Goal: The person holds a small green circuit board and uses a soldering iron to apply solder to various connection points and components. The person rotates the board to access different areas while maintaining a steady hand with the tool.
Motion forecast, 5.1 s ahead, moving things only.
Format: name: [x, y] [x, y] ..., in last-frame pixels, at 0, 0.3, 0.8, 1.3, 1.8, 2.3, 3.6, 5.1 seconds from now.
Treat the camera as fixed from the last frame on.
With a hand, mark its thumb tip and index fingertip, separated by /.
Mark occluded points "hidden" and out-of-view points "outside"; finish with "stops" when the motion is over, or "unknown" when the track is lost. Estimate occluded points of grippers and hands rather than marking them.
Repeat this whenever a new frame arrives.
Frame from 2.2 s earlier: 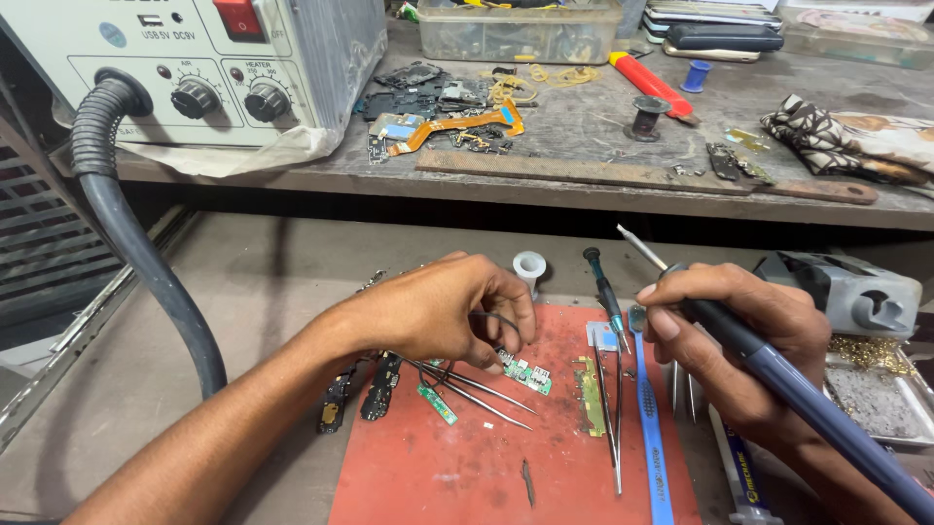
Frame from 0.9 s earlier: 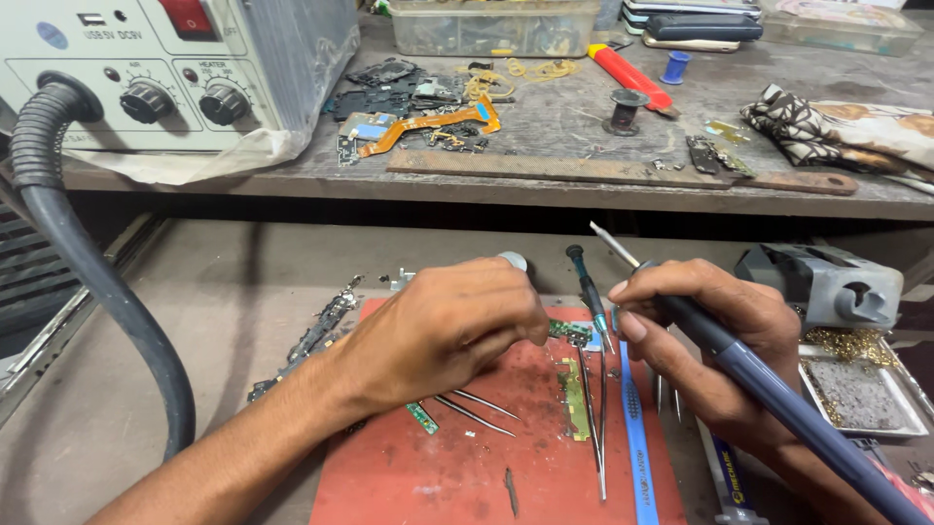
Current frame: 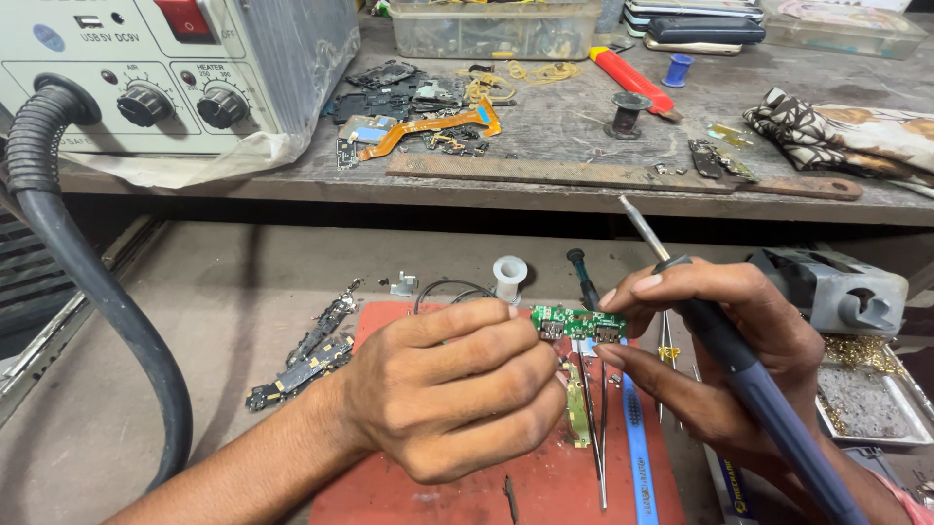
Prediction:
small green circuit board with USB ports: [578, 322] [588, 313] [592, 302] stops
blue and black soldering iron: [750, 381] [758, 377] [766, 369] stops
thin black wire: [445, 283] [445, 283] [458, 283] [493, 351] [488, 373] [484, 395] [495, 374] [506, 392]
left hand: [543, 403]/[551, 382] [557, 402]/[557, 370] [558, 367]/[546, 361] [556, 385]/[538, 375] [517, 374]/[523, 359] [538, 365]/[546, 353] [536, 341]/[535, 283] [523, 312]/[536, 300]
right hand: [613, 358]/[649, 285] [616, 344]/[660, 274] [623, 332]/[669, 264] [621, 329]/[665, 263] [623, 329]/[668, 266] stops

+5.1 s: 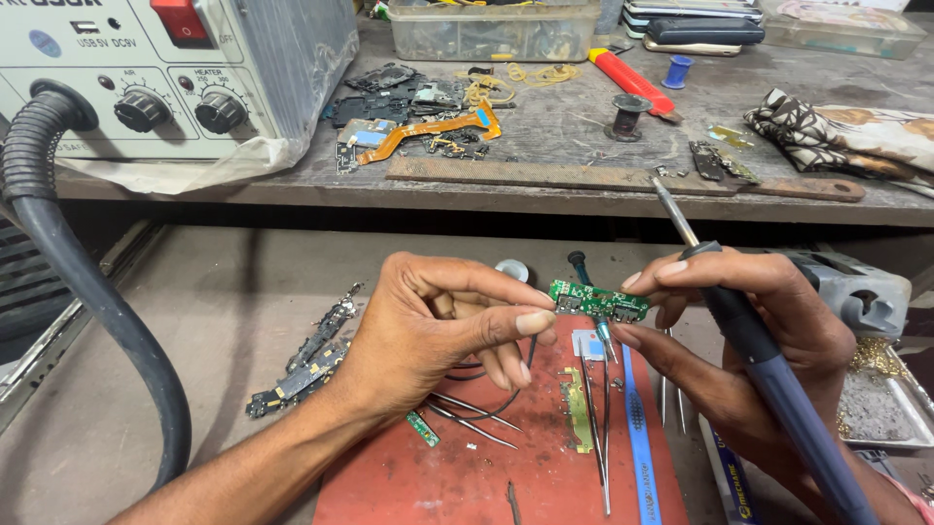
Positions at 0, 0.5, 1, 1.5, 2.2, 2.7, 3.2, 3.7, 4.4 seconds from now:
small green circuit board with USB ports: [598, 302] [596, 306] [590, 319] [573, 341] [586, 346] [566, 350] [567, 351] [556, 350] [554, 346]
blue and black soldering iron: [773, 378] [775, 382] [760, 384] [736, 393] [739, 392] [738, 394] [737, 387] stops
thin black wire: [509, 400] [503, 382] [526, 395] [543, 405] [540, 408] [542, 413] [535, 411] stops
left hand: [527, 318]/[540, 306] [518, 299]/[528, 289] [535, 331]/[544, 310] [557, 354]/[566, 340] [552, 369]/[576, 344] [556, 367]/[570, 349] [546, 367]/[567, 342] [545, 366]/[566, 342] [556, 356]/[562, 340]
right hand: [625, 331]/[676, 275] [624, 339]/[672, 278] [614, 348]/[653, 288] [601, 371]/[625, 309] [614, 373]/[622, 313] [611, 367]/[617, 312] [615, 355]/[611, 308] [602, 354]/[605, 309] [605, 351]/[609, 305]

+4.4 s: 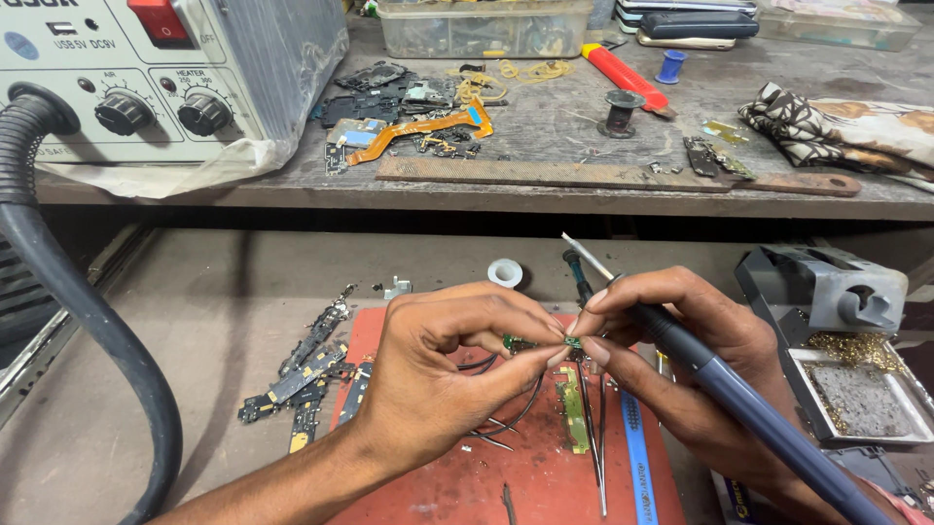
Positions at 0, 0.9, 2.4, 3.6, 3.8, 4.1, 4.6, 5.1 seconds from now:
small green circuit board with USB ports: [547, 346] [538, 343] [506, 313] stops
blue and black soldering iron: [724, 382] [721, 385] [771, 325] [748, 335] [743, 339] stops
thin black wire: [525, 408] [528, 411] [500, 396] stops
left hand: [549, 356]/[554, 339] [549, 351]/[549, 332] [516, 313]/[511, 303] stops
right hand: [598, 350]/[601, 304] [597, 356]/[593, 309] [665, 305]/[662, 283] [637, 333]/[648, 304] [628, 336]/[642, 307] [625, 340]/[641, 309] stops

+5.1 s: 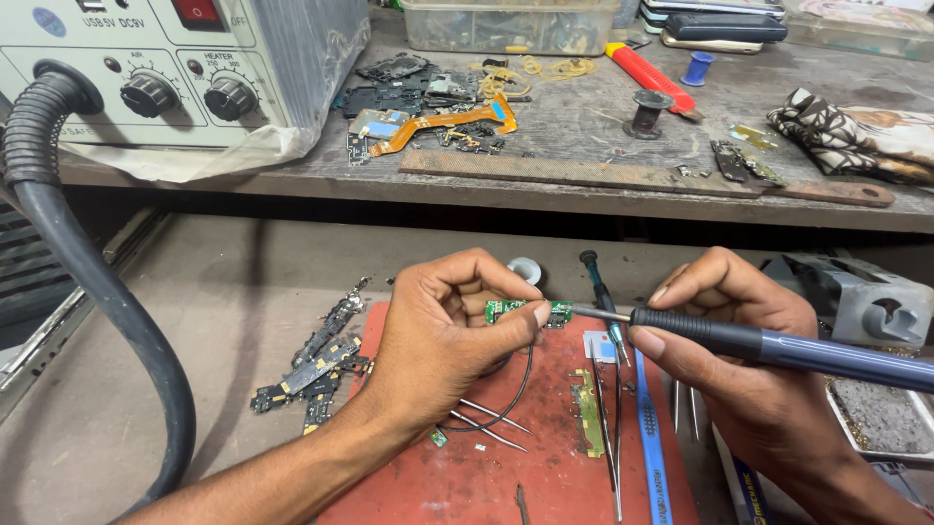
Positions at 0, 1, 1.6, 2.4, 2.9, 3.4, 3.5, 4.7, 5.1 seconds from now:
small green circuit board with USB ports: [528, 314] [527, 314] [527, 313] [527, 311] [526, 312] [526, 312] [527, 311] [536, 319] [548, 322]
left hand: [540, 313]/[533, 302] [537, 311]/[530, 306] [537, 310]/[531, 308] [538, 310]/[528, 305] [536, 310]/[529, 305] [537, 308]/[530, 303] [537, 310]/[530, 305] [546, 318]/[542, 313] [550, 328]/[554, 312]
right hand: [645, 340]/[660, 311] [643, 339]/[658, 308] [641, 338]/[655, 307] [645, 335]/[658, 305] [641, 337]/[657, 307] [641, 337]/[658, 306] [639, 337]/[656, 306] [676, 318]/[667, 280] [666, 316]/[647, 286]

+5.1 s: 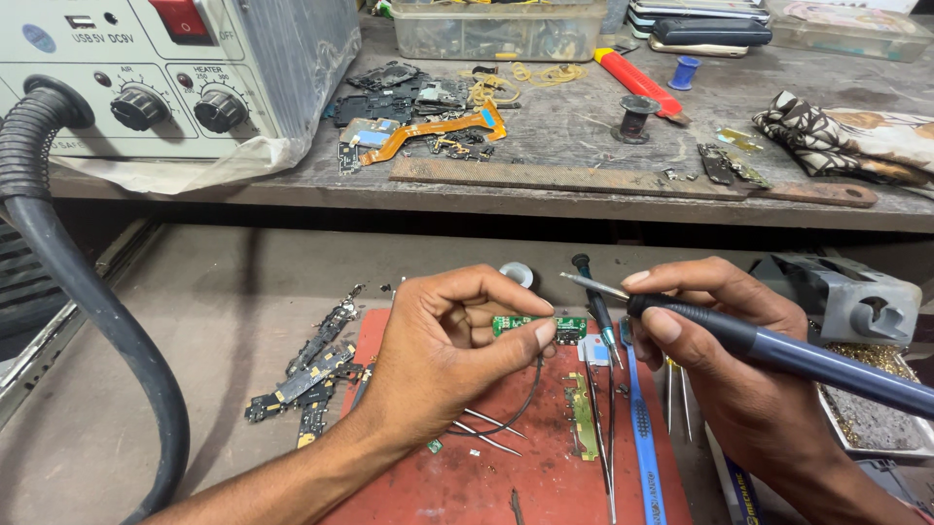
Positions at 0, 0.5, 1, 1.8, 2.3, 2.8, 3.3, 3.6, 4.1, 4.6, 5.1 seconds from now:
small green circuit board with USB ports: [540, 328] [549, 330] [544, 330] [540, 338] [547, 354] [551, 359] stops
blue and black soldering iron: [763, 347] [750, 346] [756, 347] [763, 350] [745, 369] [741, 371] [737, 375] stops
thin black wire: [527, 401] [531, 403] [529, 403] [533, 405] [537, 417] [539, 422] [538, 424] stops
left hand: [541, 334]/[545, 319] [551, 353]/[558, 319] [553, 344]/[552, 321] [552, 343]/[547, 326] [562, 364]/[559, 348] [564, 371]/[561, 354] [564, 373]/[561, 357] [563, 373]/[560, 361] stops
right hand: [655, 321]/[637, 292] [639, 326]/[625, 297] [653, 323]/[628, 298] [658, 315]/[638, 284] [610, 370]/[614, 308] [610, 369]/[614, 317] [605, 371]/[608, 320] [606, 372]/[609, 322] [605, 378]/[609, 325] stops

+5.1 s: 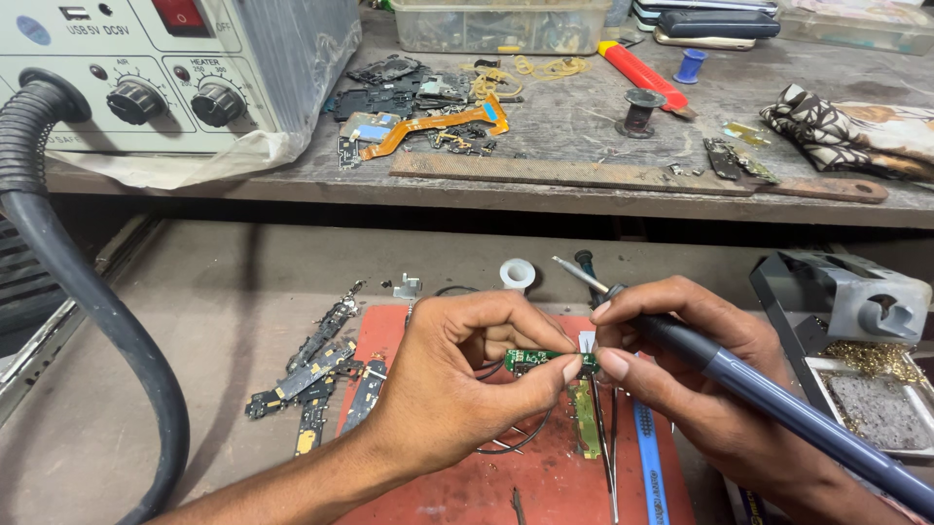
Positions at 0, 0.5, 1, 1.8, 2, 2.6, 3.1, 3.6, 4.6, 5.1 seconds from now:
small green circuit board with USB ports: [552, 360] [552, 362] [544, 347] [521, 318] stops
blue and black soldering iron: [736, 373] [734, 374] [756, 370] [776, 341] [771, 349] [760, 359] [757, 361] [753, 366] [750, 383] [746, 383]
thin black wire: [537, 426] [538, 426] [533, 417] [520, 405] stops
left hand: [569, 374]/[563, 362] [569, 374]/[564, 363] [561, 353]/[558, 337] [535, 320]/[528, 313] [535, 317]/[529, 313] [536, 320]/[529, 311] [537, 321]/[530, 312] [535, 321]/[531, 312] stops
right hand: [612, 370]/[606, 325] [608, 374]/[607, 324] [646, 327]/[623, 298] [665, 321]/[657, 295] [655, 335]/[650, 303] [643, 347]/[640, 316] [643, 348]/[640, 317] [637, 352]/[637, 322] [630, 361]/[634, 323] [623, 356]/[626, 320]

